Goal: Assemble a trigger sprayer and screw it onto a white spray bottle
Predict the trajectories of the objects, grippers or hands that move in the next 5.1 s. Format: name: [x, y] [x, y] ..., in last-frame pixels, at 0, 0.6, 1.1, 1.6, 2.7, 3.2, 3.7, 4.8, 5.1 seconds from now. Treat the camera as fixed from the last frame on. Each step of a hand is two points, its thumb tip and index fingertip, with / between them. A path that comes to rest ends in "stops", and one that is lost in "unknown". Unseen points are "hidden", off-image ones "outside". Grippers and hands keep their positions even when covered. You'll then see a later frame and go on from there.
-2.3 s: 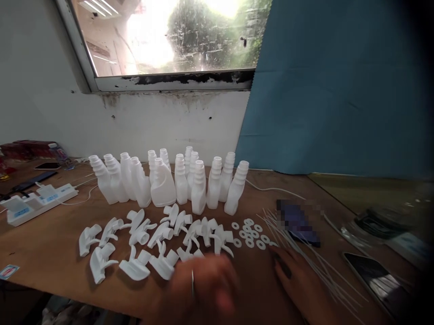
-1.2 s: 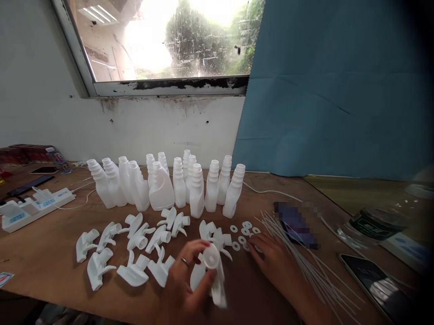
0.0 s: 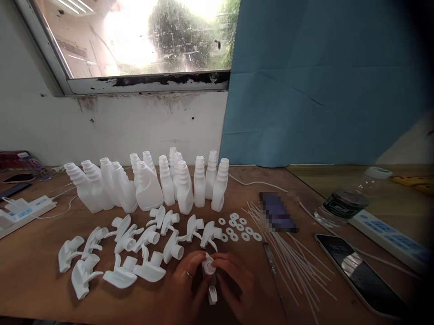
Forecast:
white trigger sprayer head: [211, 280] [212, 282] [211, 283] [212, 281] [213, 281] [214, 283] [216, 289] [214, 280] [214, 282]
thin white dip tube: hidden hidden hidden hidden [253, 204] [238, 208] [220, 222] [228, 226] [219, 228]
left hand: [205, 277]/[209, 258] [206, 276]/[214, 265] [205, 277]/[214, 271] [204, 279]/[212, 262] [207, 280]/[212, 259] [208, 281]/[213, 257] [209, 283]/[213, 258] [208, 282]/[214, 262] [208, 283]/[213, 264]
right hand: [224, 277]/[210, 267] [221, 276]/[206, 270] [219, 278]/[205, 274] [249, 263]/[235, 253] [234, 235]/[233, 244] [223, 232]/[229, 254] [210, 240]/[218, 264] [209, 265]/[209, 268] [210, 260]/[212, 270]

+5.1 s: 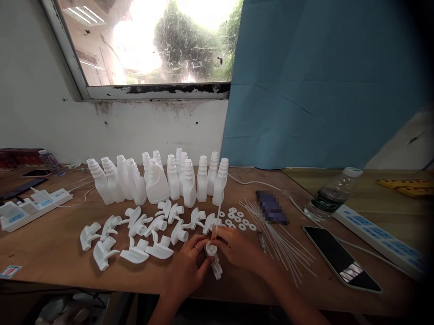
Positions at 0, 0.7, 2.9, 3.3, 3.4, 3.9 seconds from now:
white trigger sprayer head: [214, 261] [214, 260] [361, 249] [285, 254] [260, 262] [220, 242]
white plastic spray bottle: [101, 184] [101, 184] [147, 239] [225, 295] [240, 300] [216, 290]
thin white dip tube: [219, 213] [187, 222] [250, 236] [254, 273] hidden hidden
left hand: [209, 256]/[214, 242] [213, 255]/[214, 249] [148, 229]/[152, 231] [214, 284]/[216, 291] [239, 303]/[246, 293] [202, 247]/[196, 266]
right hand: [211, 238]/[213, 245] [224, 246]/[217, 241] [325, 279]/[314, 238] [279, 280]/[259, 246] [258, 286]/[237, 249] [213, 257]/[211, 256]

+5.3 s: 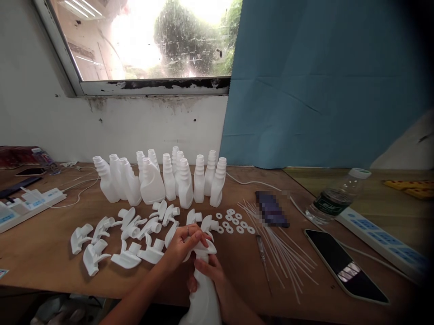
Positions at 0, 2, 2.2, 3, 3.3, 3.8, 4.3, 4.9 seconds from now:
white trigger sprayer head: [203, 246] [108, 294] [60, 168] [67, 155] stops
white plastic spray bottle: [203, 300] [179, 287] [66, 196] [86, 181] stops
white trigger sprayer head: [208, 223] [208, 223] [208, 223] [208, 223] [208, 223] [210, 224] [214, 235] [217, 247]
small white ring gasket: [220, 229] [220, 229] [220, 229] [220, 229] [220, 229] [220, 229] [225, 239] [231, 253]
left hand: [202, 231]/[207, 249] [117, 296]/[137, 263] [60, 204]/[48, 191] [79, 176]/[74, 177] [102, 205]/[97, 203] [209, 250]/[220, 239] [207, 253]/[218, 244] [205, 252]/[213, 247]
right hand: [198, 258]/[194, 255] [226, 313]/[209, 256] [220, 271]/[214, 254] [218, 266]/[212, 262] [217, 268]/[211, 266] [227, 256]/[222, 237] [227, 259]/[218, 245] [233, 252]/[230, 253]

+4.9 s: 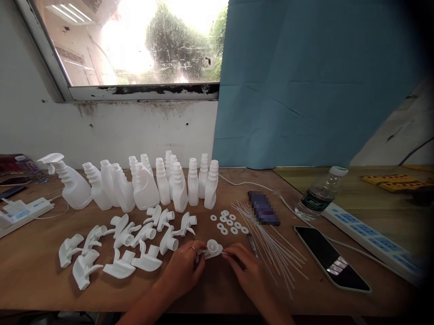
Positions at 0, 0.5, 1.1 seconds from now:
white trigger sprayer head: [211, 249] [216, 264] [212, 258]
left hand: [200, 255]/[208, 249] [212, 268]/[211, 257] [206, 265]/[210, 251]
right hand: [226, 253]/[224, 254] [228, 254]/[218, 246] [225, 262]/[210, 253]

